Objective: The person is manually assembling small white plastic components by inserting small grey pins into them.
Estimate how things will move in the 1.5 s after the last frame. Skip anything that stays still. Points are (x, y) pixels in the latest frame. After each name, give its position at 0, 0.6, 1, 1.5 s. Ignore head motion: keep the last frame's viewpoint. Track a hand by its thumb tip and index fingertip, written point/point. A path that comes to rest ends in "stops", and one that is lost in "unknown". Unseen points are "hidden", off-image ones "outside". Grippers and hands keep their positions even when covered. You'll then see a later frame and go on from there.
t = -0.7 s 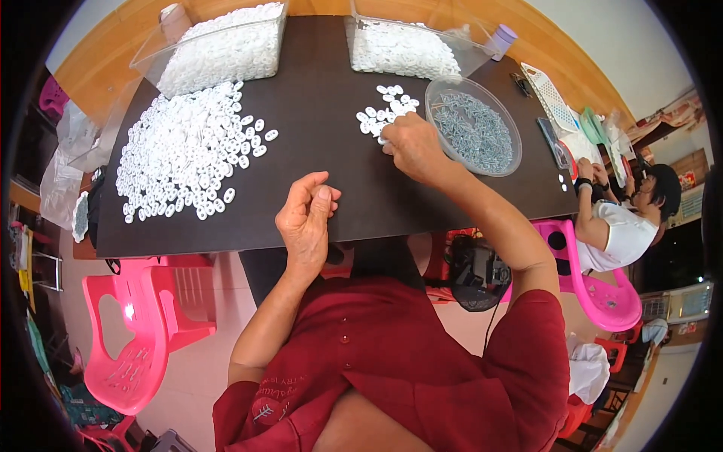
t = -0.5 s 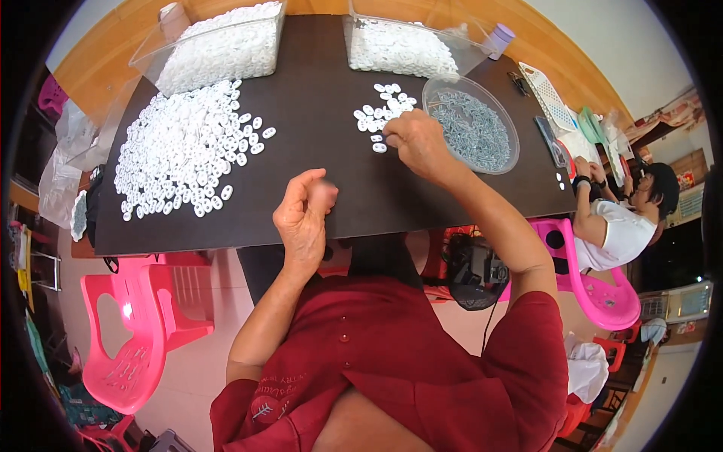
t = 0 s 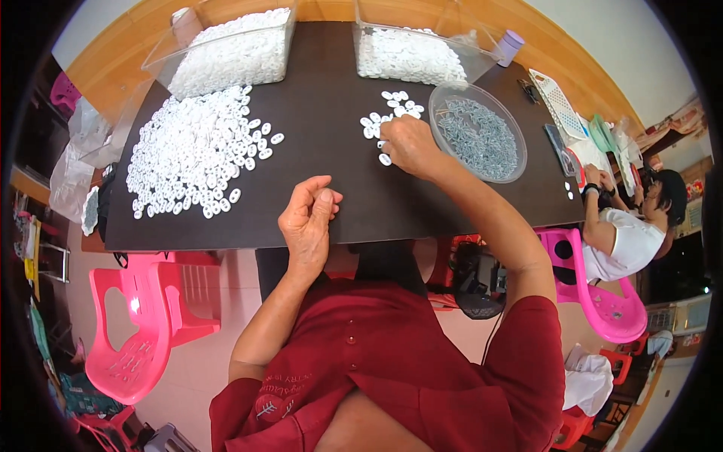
small white oval plastic piece: (381, 145) (357, 190) (361, 199) (332, 199)
left hand: (328, 191)/(329, 178) (354, 191)/(354, 186) (356, 201)/(359, 192) (335, 196)/(335, 198)
right hand: (386, 143)/(390, 141) (366, 200)/(372, 195) (377, 197)/(379, 191) (437, 327)/(433, 326)

